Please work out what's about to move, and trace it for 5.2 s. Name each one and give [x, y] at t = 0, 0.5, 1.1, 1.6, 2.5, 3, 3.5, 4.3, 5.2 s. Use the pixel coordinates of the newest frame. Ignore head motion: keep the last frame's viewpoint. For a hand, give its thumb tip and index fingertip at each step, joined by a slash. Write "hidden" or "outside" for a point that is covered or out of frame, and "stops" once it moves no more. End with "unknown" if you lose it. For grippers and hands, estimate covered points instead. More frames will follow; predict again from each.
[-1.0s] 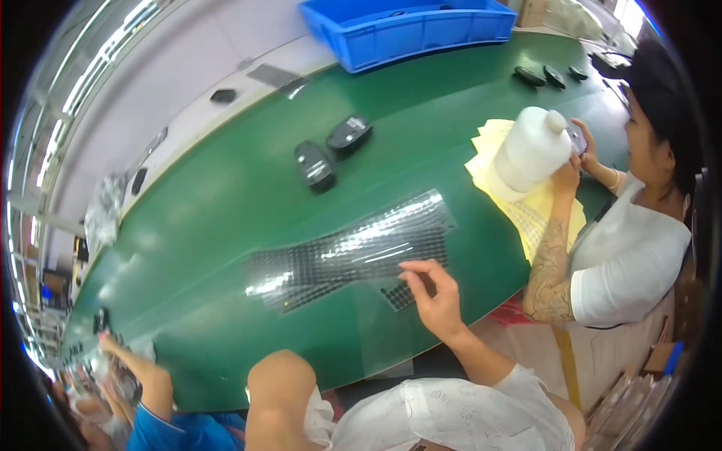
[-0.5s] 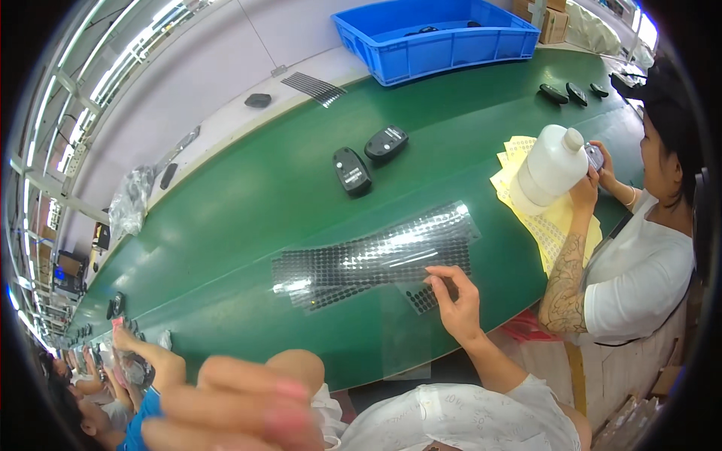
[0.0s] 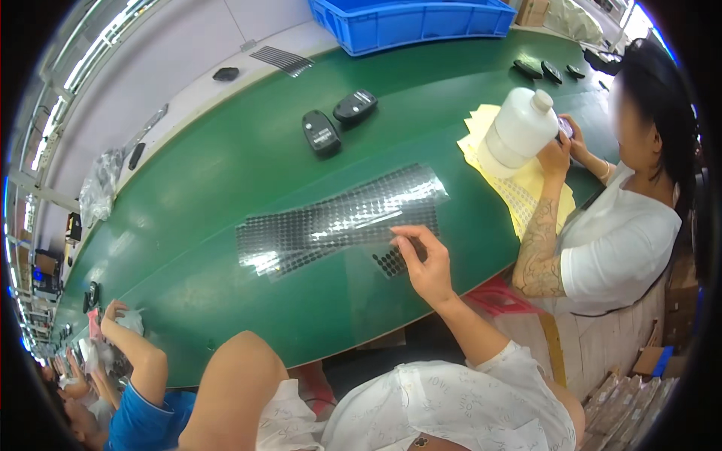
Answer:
small clear sheet of black oval pads: [389, 255] [382, 260] [342, 228] [342, 229] [337, 225] [343, 240] [330, 236] [335, 230] [359, 244]
black computer mouse: hidden hidden hidden hidden [69, 331] [69, 331] [69, 331] [69, 331] [255, 257]
left hand: [111, 311]/[118, 313] [202, 314]/[211, 297] [317, 225]/[277, 181] [328, 234]/[311, 191] [317, 227]/[320, 213] [314, 245]/[323, 231] [315, 232]/[322, 219] [261, 272]/[238, 257] [273, 273]/[263, 241]
right hand: [401, 240]/[396, 231] [394, 243]/[386, 233] [363, 213]/[349, 201] [363, 218]/[350, 209] [365, 208]/[358, 185] [368, 233]/[342, 208] [339, 223]/[332, 205] [348, 218]/[344, 206] [384, 237]/[381, 227]

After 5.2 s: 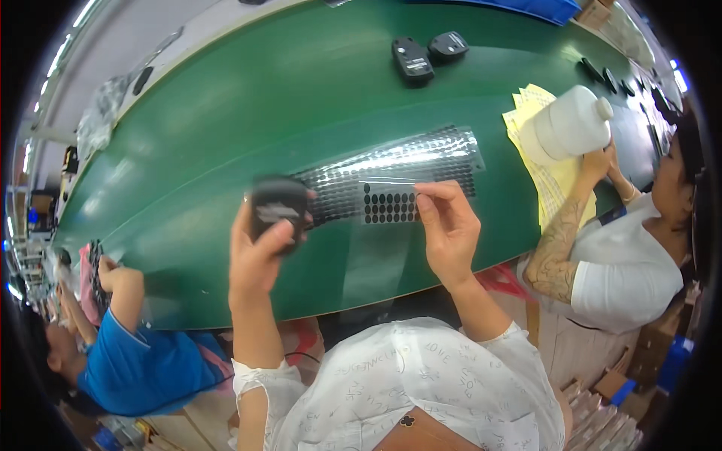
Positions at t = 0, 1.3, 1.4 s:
black computer mouse: [279, 211] [379, 224] [379, 224]
left hand: [289, 224]/[278, 183] [377, 263]/[394, 225] [377, 263]/[394, 224]
right hand: [419, 200]/[417, 189] [400, 215]/[400, 209] [399, 215]/[400, 210]

